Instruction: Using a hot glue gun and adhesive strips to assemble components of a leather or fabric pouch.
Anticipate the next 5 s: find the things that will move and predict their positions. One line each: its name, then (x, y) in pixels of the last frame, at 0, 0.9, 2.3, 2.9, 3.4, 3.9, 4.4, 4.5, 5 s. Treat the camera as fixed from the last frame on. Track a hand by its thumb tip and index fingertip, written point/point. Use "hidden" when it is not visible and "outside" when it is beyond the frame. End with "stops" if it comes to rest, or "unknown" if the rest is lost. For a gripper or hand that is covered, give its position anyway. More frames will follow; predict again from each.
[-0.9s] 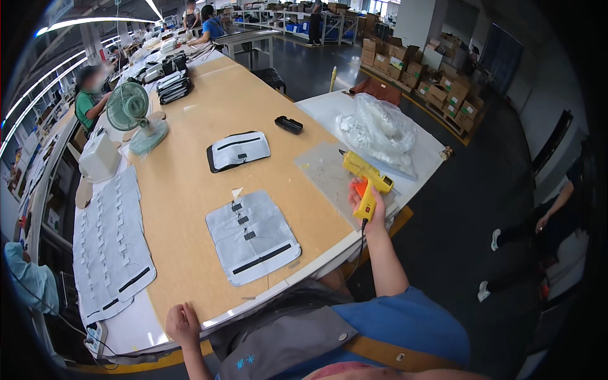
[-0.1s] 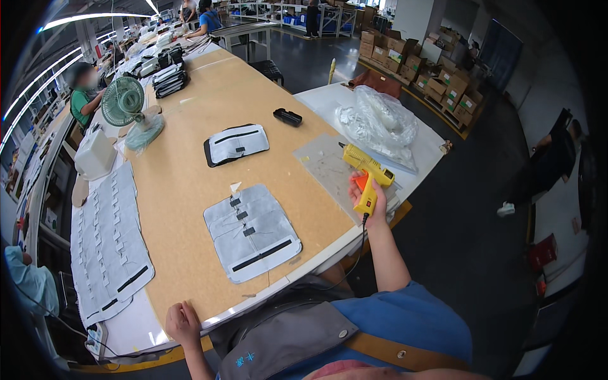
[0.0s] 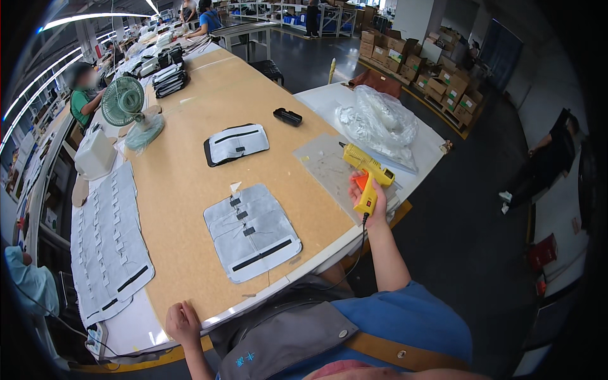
yellow hot glue gun: (371, 173) (347, 172) (348, 178) stops
left hand: (182, 303)/(184, 309) (180, 302)/(180, 307) (187, 296)/(187, 301) (189, 296)/(189, 301) (190, 299)/(190, 304) (179, 309)/(177, 305) (169, 312)/(163, 302) (171, 312)/(164, 302) (178, 301)/(178, 308)
right hand: (374, 178)/(360, 172) (350, 172)/(336, 171) (358, 194)/(359, 193) (365, 186)/(363, 180) (363, 195)/(362, 191) (356, 199)/(360, 201) (358, 198)/(360, 200) (357, 199)/(360, 201) (359, 196)/(360, 193)

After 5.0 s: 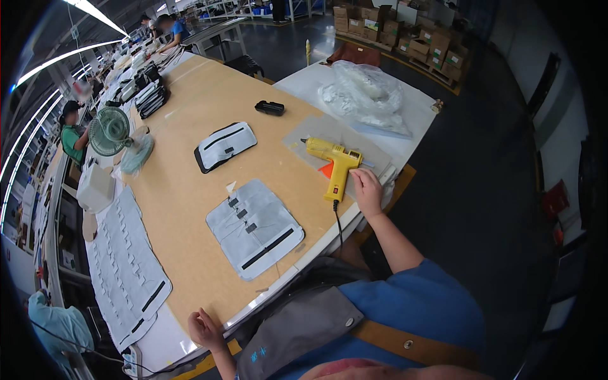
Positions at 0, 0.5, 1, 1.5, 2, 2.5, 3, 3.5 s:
left hand: (199, 309)/(200, 317) (198, 310)/(200, 316) (197, 308)/(199, 313) (194, 305)/(194, 309) (211, 314)/(208, 321) (224, 317)/(226, 331) (223, 289)/(220, 295) (282, 229)/(277, 239)
right hand: (355, 174)/(354, 171) (349, 179)/(352, 177) (352, 176)/(353, 175) (347, 176)/(351, 175) (355, 178)/(359, 180) (364, 184)/(363, 180) (356, 189)/(358, 186) (396, 233)/(401, 233)

